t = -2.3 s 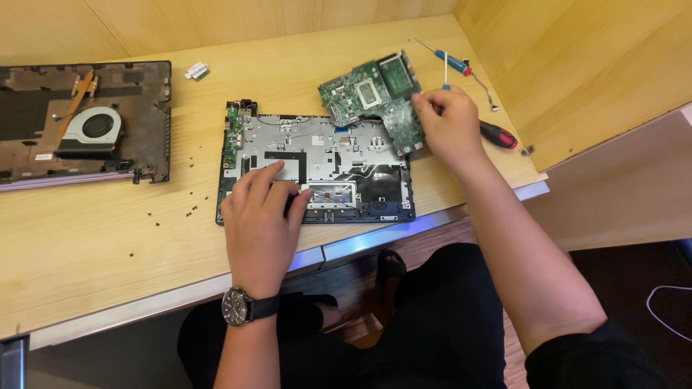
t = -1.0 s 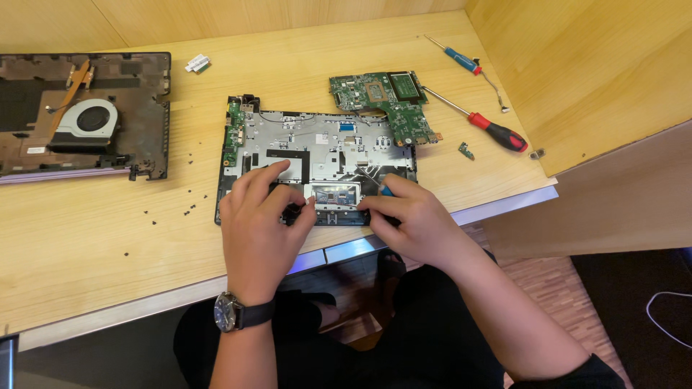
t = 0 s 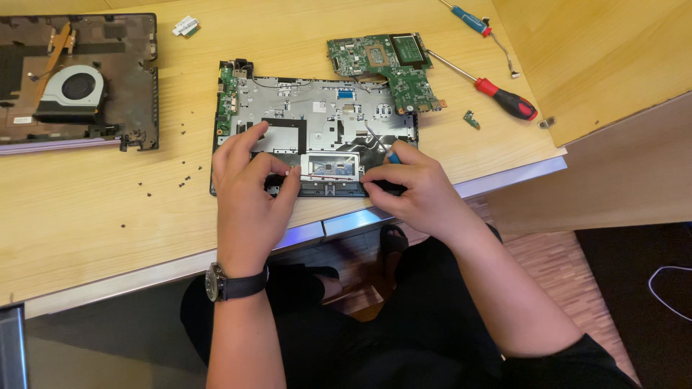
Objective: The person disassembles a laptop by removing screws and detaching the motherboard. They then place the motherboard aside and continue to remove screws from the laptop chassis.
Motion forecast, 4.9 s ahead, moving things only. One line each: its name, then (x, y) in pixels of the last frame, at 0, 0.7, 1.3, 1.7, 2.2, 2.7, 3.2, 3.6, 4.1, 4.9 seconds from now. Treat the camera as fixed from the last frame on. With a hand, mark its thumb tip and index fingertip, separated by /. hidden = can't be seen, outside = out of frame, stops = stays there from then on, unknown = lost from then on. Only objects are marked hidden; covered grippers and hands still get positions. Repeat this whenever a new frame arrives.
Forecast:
small blue screwdriver with red cap: (391, 157) (392, 154) (343, 162) (340, 159) (336, 158) (329, 159) (327, 151) stops
left hand: (290, 172)/(284, 178) (294, 180)/(284, 184) (294, 176)/(284, 179) (295, 167)/(285, 171) (293, 176)/(284, 181) (292, 176)/(285, 179) (293, 175)/(285, 180) (294, 179)/(306, 182) (296, 179)/(309, 182) (290, 180)/(293, 166)
right hand: (370, 181)/(366, 180) (368, 180)/(365, 179) (332, 187)/(315, 179) (331, 192)/(312, 177) (330, 190)/(311, 177) (329, 190)/(314, 178) stops

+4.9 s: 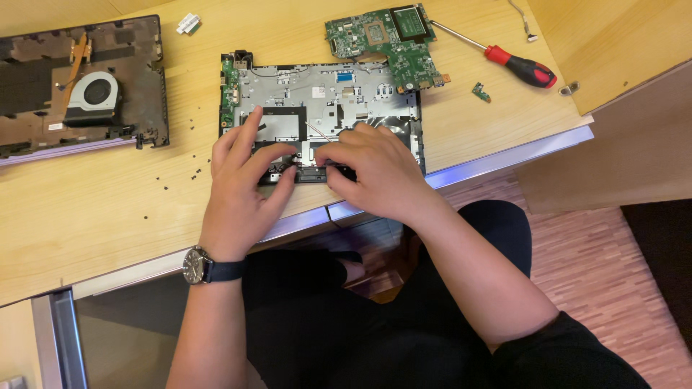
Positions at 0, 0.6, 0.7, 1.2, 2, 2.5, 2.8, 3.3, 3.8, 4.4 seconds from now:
small blue screwdriver with red cap: (329, 138) (327, 140) (328, 140) (339, 131) (346, 133) (376, 140) (367, 145) (361, 127) (363, 126) (359, 116)
left hand: (292, 169)/(293, 154) (304, 181)/(309, 169) stops
right hand: (330, 171)/(321, 166) (330, 169)/(317, 165) (330, 169)/(318, 165) (337, 166)/(333, 165) (344, 167)/(343, 168) (356, 150)/(363, 126) (344, 143)/(338, 151) (339, 133)/(346, 142) (340, 132)/(344, 139) (337, 122)/(343, 142)

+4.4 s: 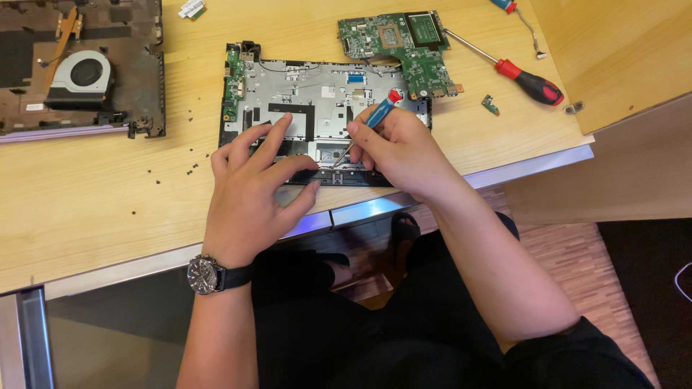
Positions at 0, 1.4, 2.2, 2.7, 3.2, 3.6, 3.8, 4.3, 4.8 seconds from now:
small blue screwdriver with red cap: (373, 120) (385, 121) (385, 123) (387, 125) (396, 135) (395, 116) (395, 114) (393, 116) (392, 119)
right hand: (350, 124)/(355, 146) (363, 127)/(367, 137) (364, 128)/(366, 141) (364, 130)/(367, 142) (377, 133)/(380, 148) (373, 118)/(379, 137) stops

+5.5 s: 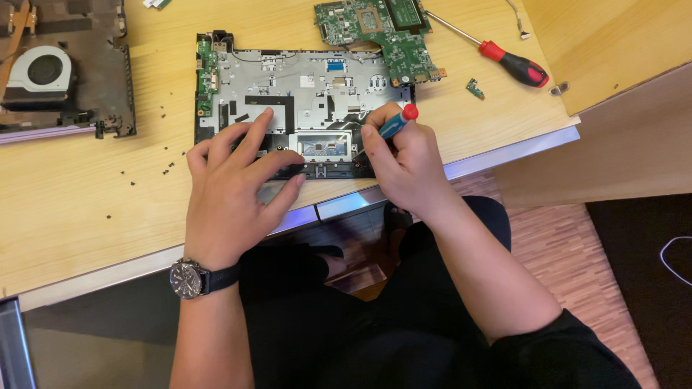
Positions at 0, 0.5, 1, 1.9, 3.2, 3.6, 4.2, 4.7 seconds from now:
green laptop motherboard: (382, 31) (382, 31) (382, 31) (382, 31) (382, 31) (382, 31) (383, 29) (386, 12)
small blue screwdriver with red cap: (387, 129) (399, 159) (333, 168) (333, 170) (313, 168) (360, 159) (430, 61) (465, 52)
left hand: (299, 177)/(296, 167) (300, 180)/(287, 157) (272, 161)/(286, 150) (273, 162)/(279, 157) (275, 170)/(282, 164) (278, 177)/(280, 158) (284, 174)/(278, 147) (284, 173)/(274, 143)
right hand: (367, 128)/(372, 142) (374, 146)/(364, 135) (341, 174)/(303, 164) (341, 176)/(303, 164) (329, 173)/(308, 176) (341, 145)/(324, 135) (379, 83)/(429, 59) (406, 67)/(452, 51)

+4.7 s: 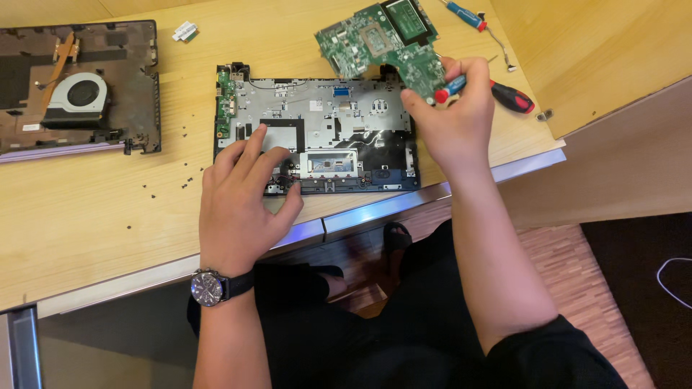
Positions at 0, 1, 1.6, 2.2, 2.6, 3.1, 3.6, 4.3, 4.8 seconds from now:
green laptop motherboard: (389, 48) (350, 129) (351, 142) (348, 137) (343, 136) (341, 136) (344, 135) stops
small blue screwdriver with red cap: (458, 82) (433, 144) (444, 138) (429, 125) (423, 137) (418, 132) (434, 124) (442, 122) (442, 125)
left hand: (295, 186)/(287, 159) (295, 185)/(286, 158) (315, 196)/(294, 159) (315, 196)/(291, 154) (308, 192)/(283, 145) (309, 187)/(287, 151) (306, 179)/(295, 149) (308, 180)/(297, 151) (315, 196)/(304, 159)
right hand: (406, 94)/(447, 81) (405, 122)/(412, 143) (403, 172)/(410, 143) (393, 166)/(407, 128) (382, 175)/(406, 143) (381, 170)/(400, 146) (400, 151)/(404, 128) (404, 159)/(412, 126) (406, 153)/(415, 122)

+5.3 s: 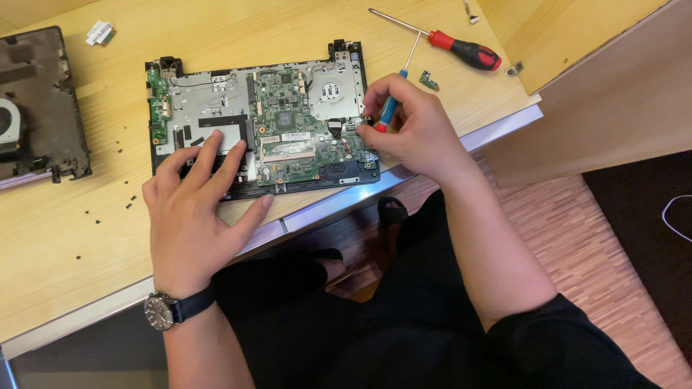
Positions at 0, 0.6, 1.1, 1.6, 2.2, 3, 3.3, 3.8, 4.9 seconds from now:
small blue screwdriver with red cap: (394, 99) (388, 98) (400, 110) (418, 96) (399, 108) (388, 91) (335, 57) (400, 106) (401, 111)
left hand: (269, 199)/(245, 147) (274, 204)/(262, 158) (238, 186)/(234, 164) (242, 180)/(240, 162) (270, 198)/(246, 155) (275, 196)/(250, 154) (275, 196)/(248, 153) (275, 190)/(256, 152) (242, 191)/(238, 174)
right hand: (360, 130)/(369, 113) (361, 153)/(365, 112) (363, 151)/(368, 119) (384, 120)/(397, 99) (361, 153)/(370, 127) (353, 135)/(375, 104) (313, 94)/(326, 70) (370, 162)/(390, 120) (351, 164)/(388, 119)

